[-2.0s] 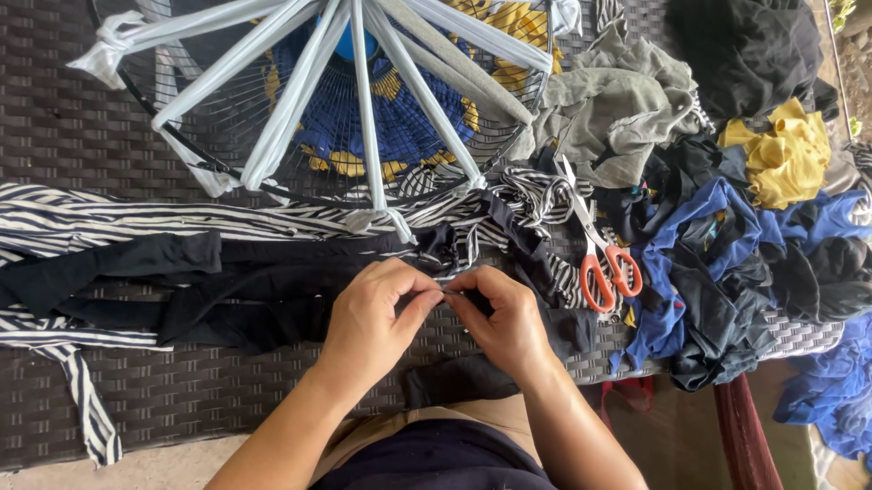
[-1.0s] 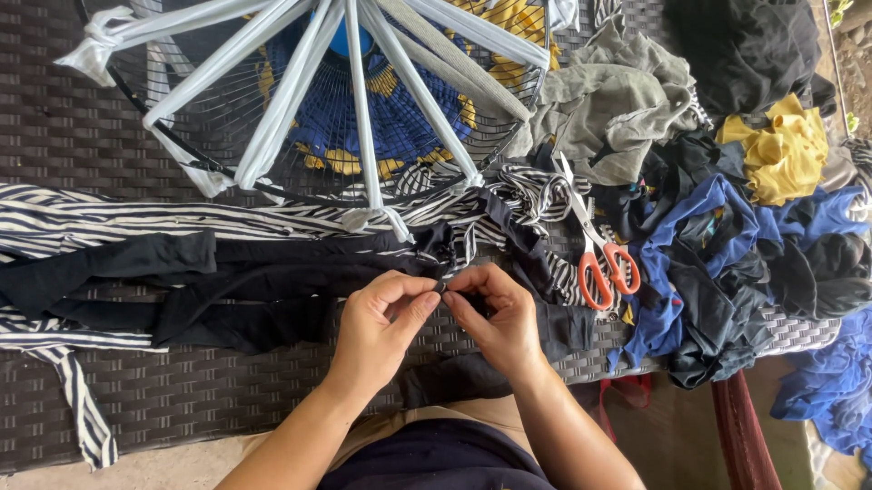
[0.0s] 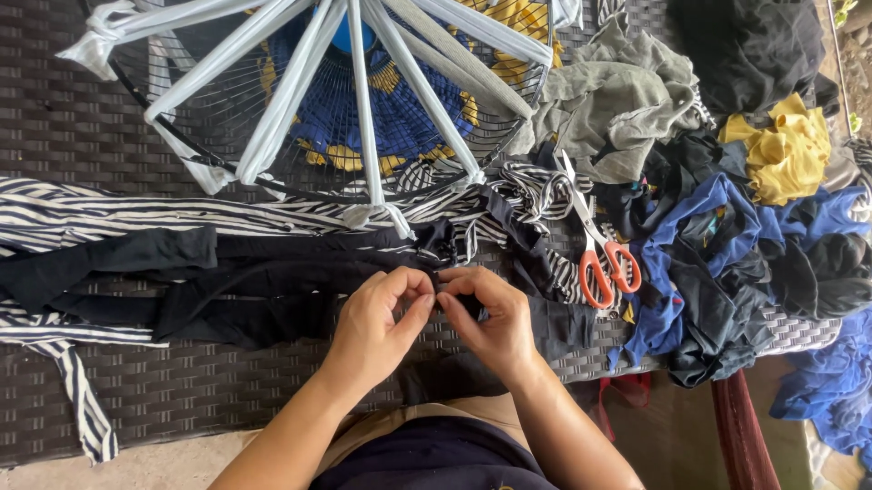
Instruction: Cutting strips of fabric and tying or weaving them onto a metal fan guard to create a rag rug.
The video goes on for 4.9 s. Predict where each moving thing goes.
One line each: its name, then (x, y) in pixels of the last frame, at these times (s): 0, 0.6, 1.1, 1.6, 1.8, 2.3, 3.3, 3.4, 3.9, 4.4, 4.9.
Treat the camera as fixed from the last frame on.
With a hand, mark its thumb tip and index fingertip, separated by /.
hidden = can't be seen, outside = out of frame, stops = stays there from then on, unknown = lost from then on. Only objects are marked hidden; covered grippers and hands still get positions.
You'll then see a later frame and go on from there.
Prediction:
long black fabric strip: (456, 299) (433, 294) (431, 293) (426, 292) (425, 290) (442, 307) (455, 281) stops
left hand: (429, 302)/(426, 293) (374, 264)/(381, 262) (398, 301)/(397, 257) (407, 288)/(412, 267) (416, 297)/(416, 300) (336, 274)/(349, 275) (415, 300)/(416, 301) (417, 303)/(421, 302) (426, 308)/(428, 306) (428, 310)/(430, 305) (426, 310)/(423, 306)
right hand: (444, 299)/(450, 292) (467, 301)/(474, 295) (456, 299)/(473, 271) (435, 298)/(444, 295) (436, 297)/(445, 296) (486, 239)/(510, 202) (473, 298)/(455, 284) (478, 299)/(454, 289) (451, 296)/(456, 290) (444, 292)/(450, 288) (454, 303)/(455, 287)

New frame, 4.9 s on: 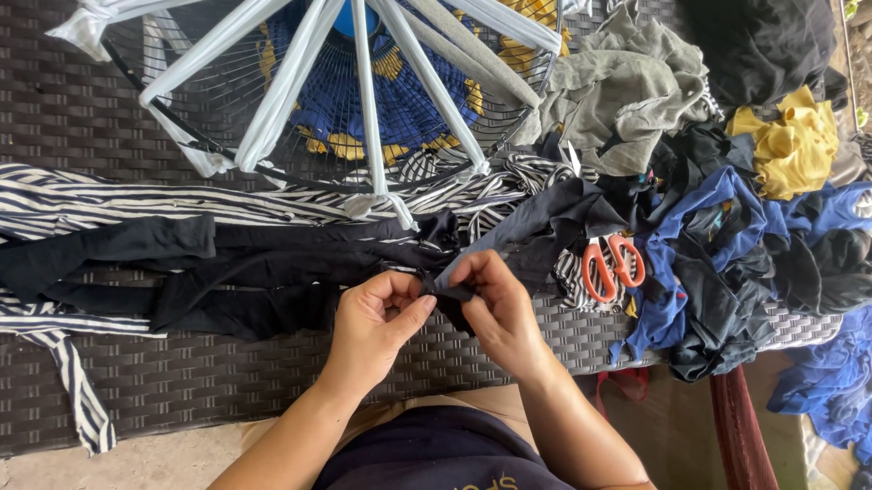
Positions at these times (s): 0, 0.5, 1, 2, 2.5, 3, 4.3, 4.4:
long black fabric strip: (456, 269) (461, 267) (461, 268) (461, 265) (472, 247) (471, 252) (602, 292) (604, 306)
left hand: (431, 302)/(427, 298) (431, 298)/(432, 292) (431, 298)/(434, 291) (431, 295)/(425, 289) (433, 296)/(427, 292) (447, 303)/(428, 286) (543, 353)/(551, 318) (510, 328)/(511, 319)
right hand: (460, 295)/(461, 279) (447, 293)/(453, 287) (445, 288)/(453, 283) (443, 293)/(460, 290) (447, 288)/(451, 289) (458, 286)/(459, 288) (775, 329)/(716, 327) (838, 302)/(782, 279)

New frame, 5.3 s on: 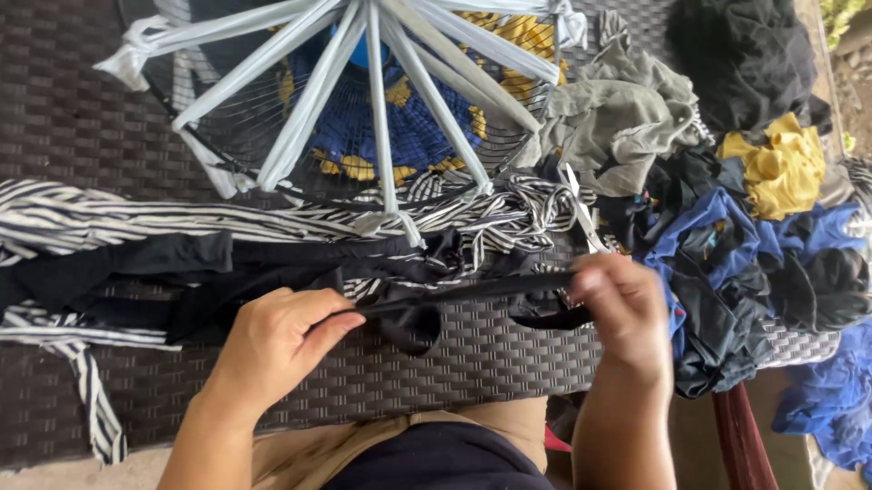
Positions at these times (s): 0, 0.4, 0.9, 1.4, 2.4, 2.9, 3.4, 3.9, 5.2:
long black fabric strip: (463, 293) (456, 291) (385, 296) (383, 292) (446, 280) (429, 279) (408, 313) (429, 320) (474, 309)
left hand: (360, 321)/(344, 311) (356, 310)/(343, 303) (377, 341)/(367, 286) (373, 303)/(372, 294) (321, 291)/(323, 292) (323, 285)/(319, 281) (393, 320)/(393, 310) (413, 308)/(405, 310) (425, 333)/(409, 338)
right hand: (588, 272)/(575, 274) (562, 273)/(567, 255) (399, 318)/(410, 315) (391, 321)/(399, 307) (558, 242)/(581, 226) (538, 262)/(526, 272) (418, 328)/(420, 309) (452, 314)/(457, 309) (532, 285)/(534, 285)

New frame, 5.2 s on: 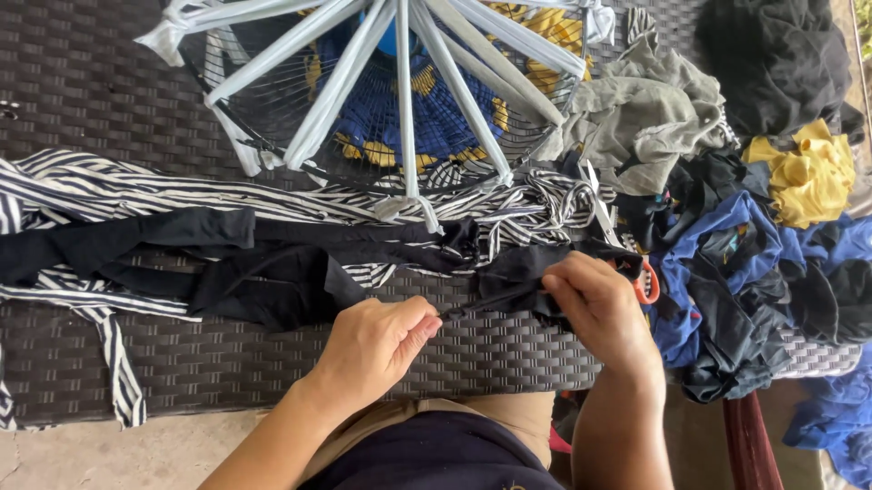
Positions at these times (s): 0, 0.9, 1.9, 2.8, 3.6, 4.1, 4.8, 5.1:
long black fabric strip: (490, 299) (570, 338) (326, 254) (341, 254) (314, 247) stops
black fabric strip: hidden hidden hidden (700, 183) (725, 203) (440, 285) (418, 274) (378, 276)
left hand: (440, 322)/(424, 326) (424, 389)/(446, 365) unknown
right hand: (548, 281)/(550, 281) (765, 275)/(763, 260) (505, 282)/(508, 266) (457, 261)/(456, 241) (704, 235)/(720, 233) (475, 313)/(478, 253) (573, 277)/(572, 270) (578, 271)/(575, 269)

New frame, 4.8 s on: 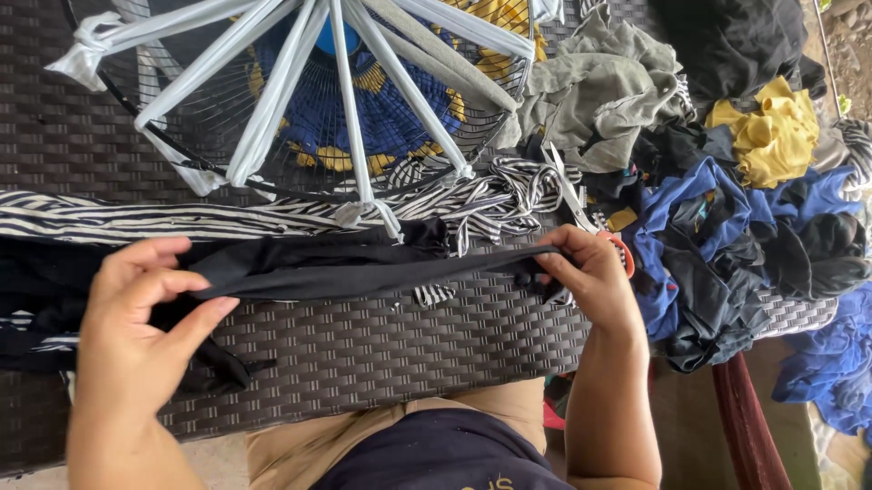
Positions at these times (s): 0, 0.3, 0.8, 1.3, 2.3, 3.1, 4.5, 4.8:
orange-handled scissors: (586, 226) (586, 226) (586, 226) (586, 226) (586, 226) (590, 236) (554, 257) (491, 352)
black fabric strip: (375, 276) (334, 283) (414, 269) (455, 300) (446, 320) (391, 296) (387, 286) (376, 258)
left hand: (227, 302)/(201, 284) (128, 293)/(112, 289) (372, 296)/(359, 257) (456, 309)/(451, 293) (431, 304)/(426, 297) (394, 277)/(394, 269) (400, 298)/(400, 306) (376, 273)/(381, 248)
right hand: (539, 260)/(538, 253) (544, 254)/(542, 252) (482, 292)/(478, 271) (465, 310)/(465, 277) (468, 313)/(470, 299) (595, 279)/(624, 265) (530, 323)/(518, 297) (528, 403)/(495, 381)

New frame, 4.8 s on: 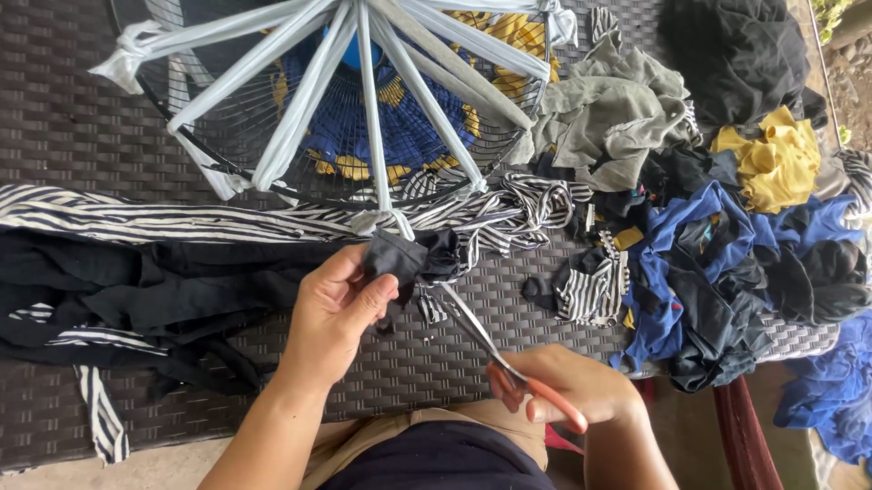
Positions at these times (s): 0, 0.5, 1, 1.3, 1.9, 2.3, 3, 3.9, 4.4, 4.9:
orange-handled scissors: (501, 362) (489, 354) (494, 350) (519, 293) (773, 268) (653, 255) (488, 270) (538, 256) (546, 319) (500, 372)
black fabric strip: (395, 265) (429, 294) (434, 285) (451, 310) (388, 276) (452, 282) (405, 295) (432, 276) (462, 268) (433, 261)
left hand: (393, 280)/(398, 256) (428, 308)/(436, 266) (435, 300)/(439, 289) (449, 324)/(455, 310) (144, 257)/(115, 254) (290, 305)/(261, 286) (339, 314)/(323, 287) (354, 304)/(344, 292) (430, 280)/(420, 271) (403, 263)/(406, 260)
right hand: (538, 414)/(503, 392) (522, 406)/(480, 384) (525, 393)/(511, 393) (489, 347)/(478, 321) (716, 247)/(741, 240) (612, 245)/(623, 248) (469, 288)/(476, 284) (519, 269)/(524, 263) (566, 361)/(526, 336) (528, 406)/(493, 400)

